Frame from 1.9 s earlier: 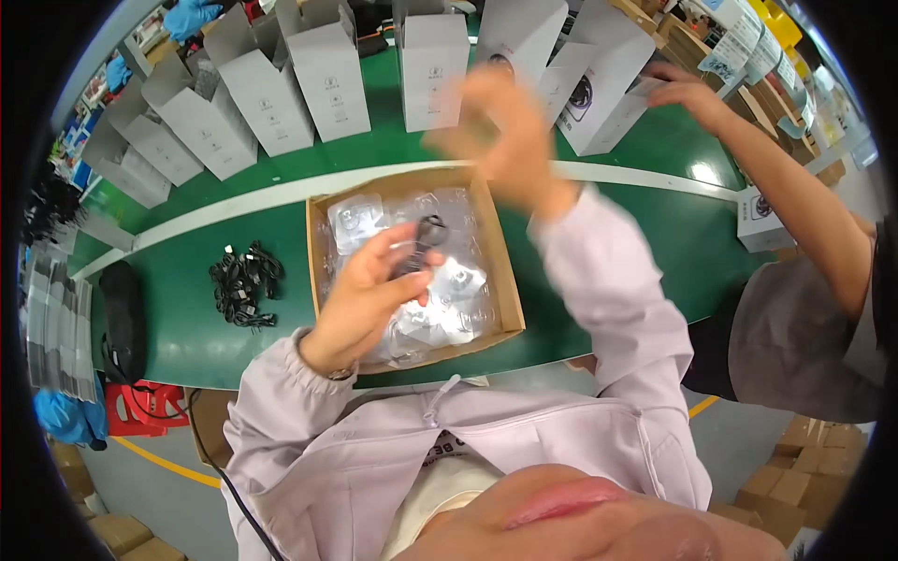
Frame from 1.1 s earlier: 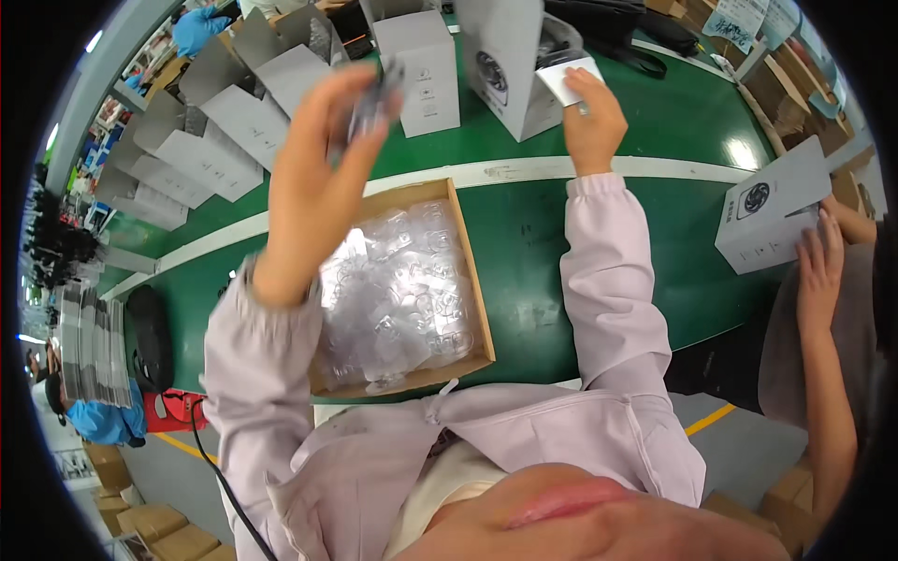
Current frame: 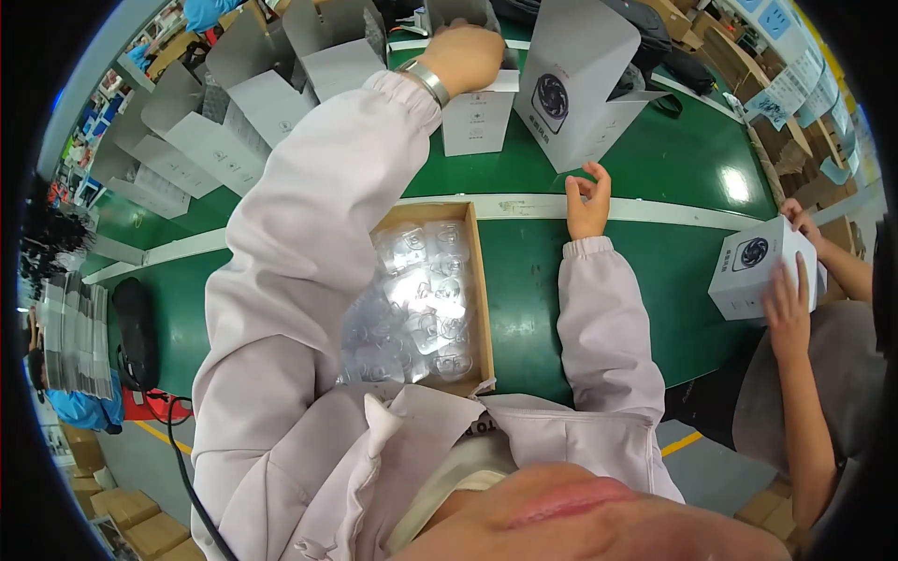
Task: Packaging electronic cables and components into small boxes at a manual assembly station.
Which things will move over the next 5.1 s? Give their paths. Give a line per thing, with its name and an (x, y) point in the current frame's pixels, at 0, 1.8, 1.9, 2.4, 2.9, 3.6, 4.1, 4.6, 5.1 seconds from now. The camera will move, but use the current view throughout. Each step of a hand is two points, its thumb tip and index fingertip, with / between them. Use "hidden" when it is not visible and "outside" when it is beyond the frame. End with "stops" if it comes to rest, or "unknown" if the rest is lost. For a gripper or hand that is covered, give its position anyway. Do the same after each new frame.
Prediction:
coiled black cable: hidden (255, 302) (252, 302) (284, 228) (405, 2) hidden hidden hidden hidden
coiled black cable: hidden hidden hidden hidden hidden hidden hidden (242, 291) (358, 232)
clear plastic adhesive hook: hidden (392, 270) (393, 271) (368, 279) hidden hidden hidden hidden hidden
clear plastic adhesive hook: hidden hidden hidden hidden hidden hidden hidden (374, 265) (376, 239)
white fan product box: (477, 101) (716, 300) stops
white fan product box: (344, 63) (344, 63) (344, 63) (344, 63) (344, 63) (449, 112) (490, 101) stops
left hand: (481, 62)/(492, 48) (260, 304)/(247, 282) (261, 304)/(248, 280) (276, 245)/(271, 218) (381, 31)/(390, 8) (456, 64)/(463, 47) (465, 182)/(459, 120) (247, 284)/(234, 279) (362, 215)/(368, 208)
right hand: (569, 181)/(588, 165) (392, 277)/(386, 256) (388, 276)/(388, 259) (381, 261)/(383, 259) (391, 226)/(395, 193) (374, 239)/(371, 216) (386, 293)/(366, 254) (385, 267)/(387, 259) (390, 228)/(393, 224)

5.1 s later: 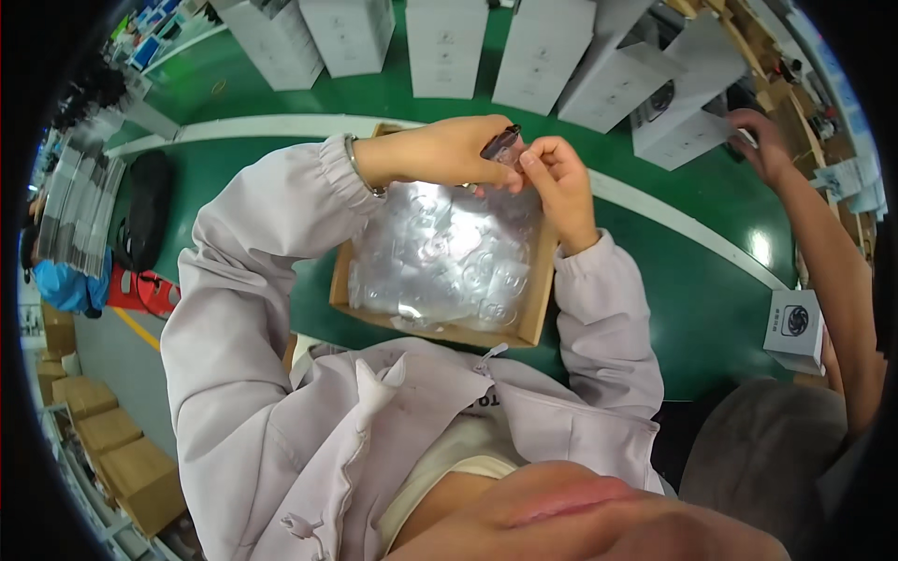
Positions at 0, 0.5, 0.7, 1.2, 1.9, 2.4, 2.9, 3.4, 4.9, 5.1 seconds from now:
coiled black cable: (500, 142) (613, 5) (604, 33) hidden hidden hidden hidden hidden hidden hidden
coiled black cable: hidden hidden hidden hidden hidden (306, 187) (296, 159) (544, 73) hidden hidden
clear plastic adhesive hook: hidden hidden hidden hidden hidden (488, 178) (496, 164) (550, 77) hidden hidden
white fan product box: (540, 59) (540, 59) (540, 59) (568, 68) (678, 120) stops
white fan product box: (446, 50) (446, 50) (446, 50) (446, 50) (446, 50) (446, 50) (446, 50) (446, 50) (581, 88) (590, 94)
left hand: (516, 127)/(514, 124) (597, 4)/outside (604, 50)/(584, 27) (644, 52)/(601, 27) (472, 120)/(486, 48) (303, 190)/(303, 164) (306, 169)/(307, 160) (537, 103)/(552, 85) (642, 60)/(625, 46) (657, 56)/(633, 45)
right hand: (528, 152)/(529, 151) (537, 138)/(530, 128) (530, 139)/(526, 127) (519, 146)/(516, 134) (489, 189)/(493, 155) (492, 205)/(489, 175) (518, 153)/(515, 149) (541, 145)/(532, 141) (531, 138)/(516, 138) (525, 139)/(514, 137)

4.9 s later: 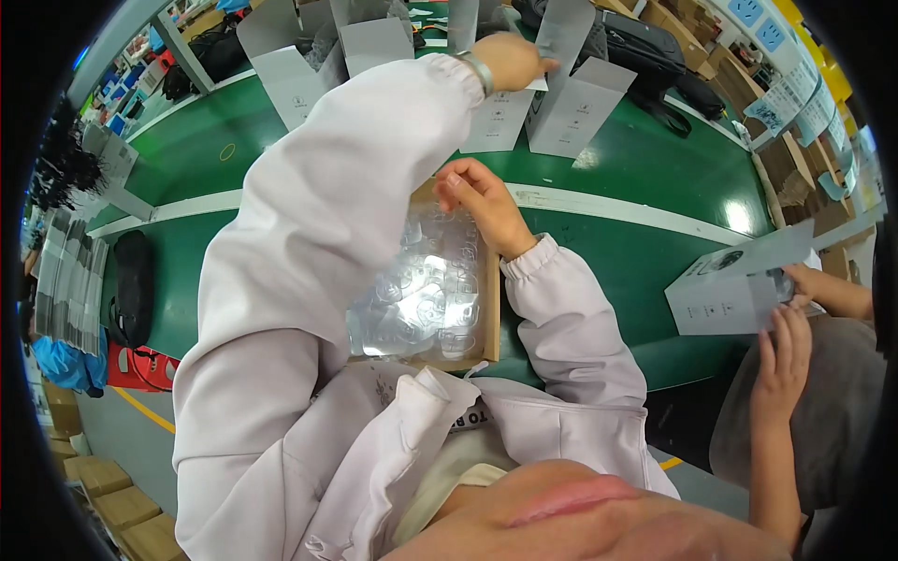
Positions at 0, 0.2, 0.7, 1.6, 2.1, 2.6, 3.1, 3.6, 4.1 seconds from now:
coiled black cable: hidden hidden hidden (245, 252) (350, 202) (465, 166) (480, 13) hidden hidden
clear plastic adhesive hook: hidden hidden hidden (442, 211) (451, 207) (470, 152) (486, 14) hidden hidden
white fan product box: (498, 115) (509, 119) (571, 99) stops
white fan product box: (379, 46) (379, 46) (379, 46) (379, 46) (379, 46) (379, 46) (379, 46) (472, 87) (514, 88)
left hand: (547, 71)/(531, 62) (560, 61)/(538, 58) (464, 57)/(461, 32) (254, 241)/(246, 234) (325, 170)/(332, 170) (465, 162)/(477, 144) (458, 39)/(489, 18) (495, 31)/(506, 20) (444, 116)/(440, 62)
right hand: (451, 176)/(440, 180) (446, 178)/(437, 179) (433, 196)/(426, 187) (445, 194)/(443, 198) (465, 171)/(468, 183) (482, 161)/(481, 160) (481, 154)/(467, 147) (471, 155)/(459, 150) (421, 214)/(425, 191)

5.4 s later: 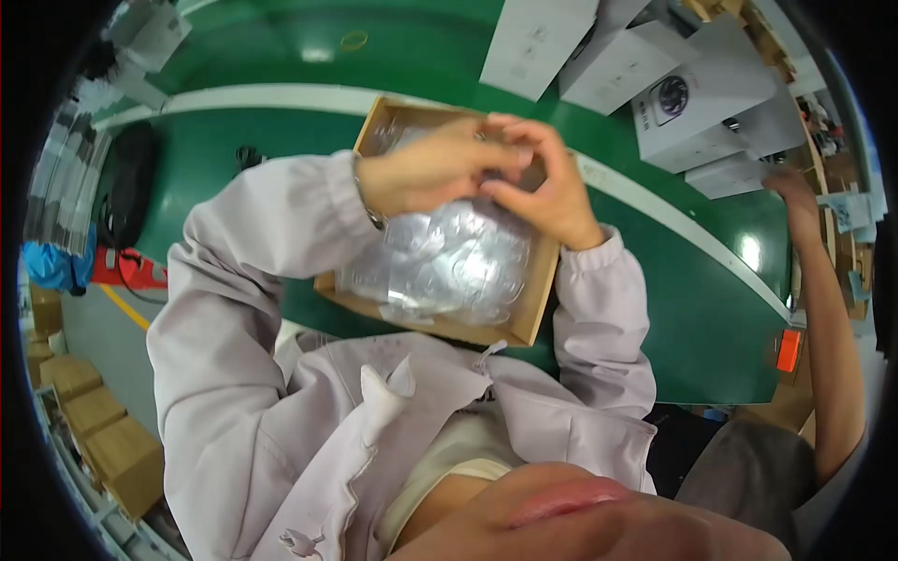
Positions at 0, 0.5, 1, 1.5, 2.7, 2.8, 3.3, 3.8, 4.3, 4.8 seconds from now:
black zippered pouch: (128, 182) (128, 182) (128, 182) (128, 182) (128, 182) (128, 182) (128, 182) (128, 182) (153, 160) (179, 179)
coiled black cable: (494, 157) outside outside hidden hidden hidden hidden hidden hidden hidden
clear plastic adhesive hook: (511, 161) outside hidden hidden hidden hidden hidden hidden hidden hidden
white fan product box: (533, 45) (533, 45) (533, 45) (570, 58) (624, 79) (613, 47) stops
left hand: (508, 116)/(515, 130) outside outside (620, 27)/(652, 33) (604, 67)/(627, 33) (546, 82)/(572, 37) (266, 149)/(257, 129) (137, 151)/(109, 163) (127, 182)/(123, 188) (149, 213)/(143, 223)
right hand: (496, 176)/(519, 109) (524, 127)/(557, 78) (497, 129)/(521, 92) (523, 119)/(536, 88) (501, 134)/(508, 115) (486, 145)/(491, 127) (501, 176)/(502, 150) (662, 195)/(683, 171) (370, 212)/(382, 192) (291, 164)/(296, 160)

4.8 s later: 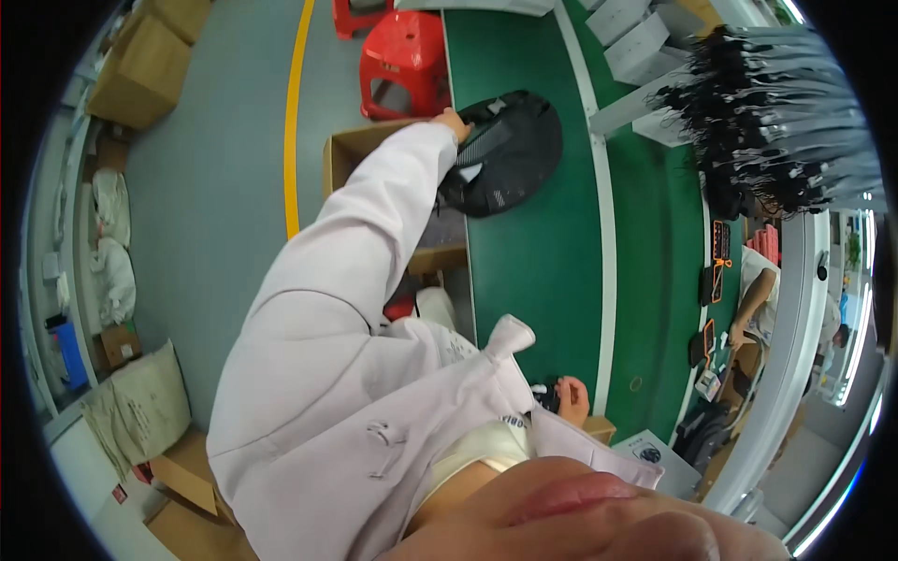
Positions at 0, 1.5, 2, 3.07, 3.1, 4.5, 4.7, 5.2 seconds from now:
black zippered pouch: (502, 153) (226, 461) (242, 440) (164, 450) (162, 451) (145, 459) (157, 469) (168, 465)
plastic bag of black cables: hidden hidden hidden (129, 399) (127, 402) (132, 466) (140, 457) (154, 454)
left hand: (465, 132)/(449, 117) (208, 471)/(214, 467) (238, 454)/(239, 447) (160, 467)/(163, 462) (159, 469)/(162, 464) (145, 477)/(147, 468) (140, 477)/(145, 470) (148, 474)/(150, 467)
right hand: (565, 382)/(566, 377) (139, 282)/(140, 276) (95, 425)/(95, 424) (131, 400)/(129, 395) (128, 402)/(127, 398) (116, 461)/(115, 454) (121, 434)/(123, 429) (154, 364)/(153, 357)

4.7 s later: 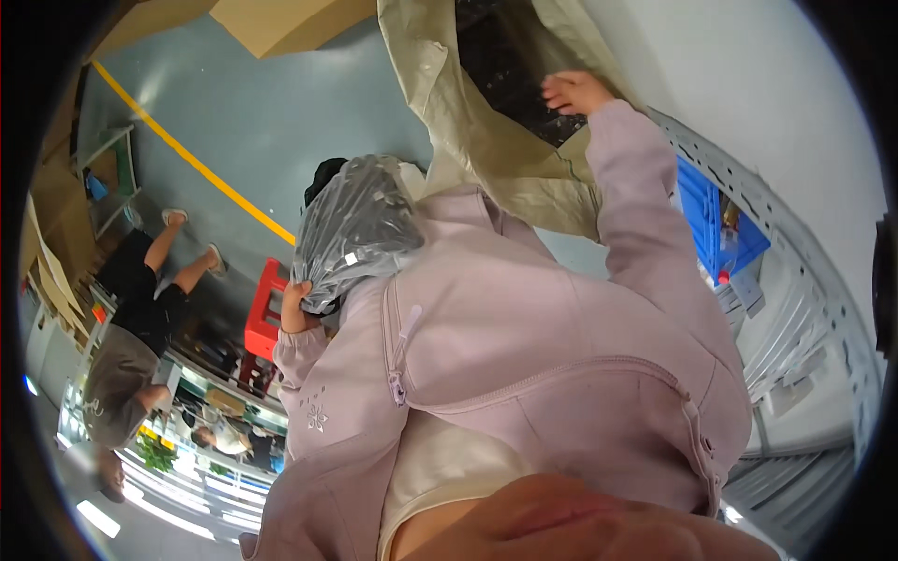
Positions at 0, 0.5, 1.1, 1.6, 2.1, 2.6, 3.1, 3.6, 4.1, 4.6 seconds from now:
black zippered pouch: (326, 180) (311, 221) (327, 287) (413, 368) (416, 399) (384, 406) (311, 476) (288, 465) (305, 445) (313, 436)
plastic bag of black cables: (356, 229) (340, 252) (358, 248) (405, 314) (428, 373) (394, 378) (317, 445) (287, 434) (268, 412) (267, 412)
plastic bag of black cables: hidden (576, 130) outside (273, 122) (237, 285) (298, 390) (266, 401) (266, 401) hidden hidden
left hand: (303, 276)/(317, 259) (300, 303)/(310, 299) (327, 304)/(336, 302) (401, 342)/(412, 334) (433, 400)/(435, 392) (405, 405)/(405, 397) (327, 465)/(326, 461) (293, 453)/(294, 450) (318, 443)/(319, 441) (318, 429)/(323, 432)
right hand: (529, 92)/(526, 103) (542, 122)/(546, 134) (498, 7)/(504, 20) (195, 173)/(218, 195) (237, 336)/(242, 333) (286, 437)/(283, 434) (271, 436)/(273, 431) (278, 428)/(283, 424) (256, 415)/(251, 407) (209, 413)/(205, 410)

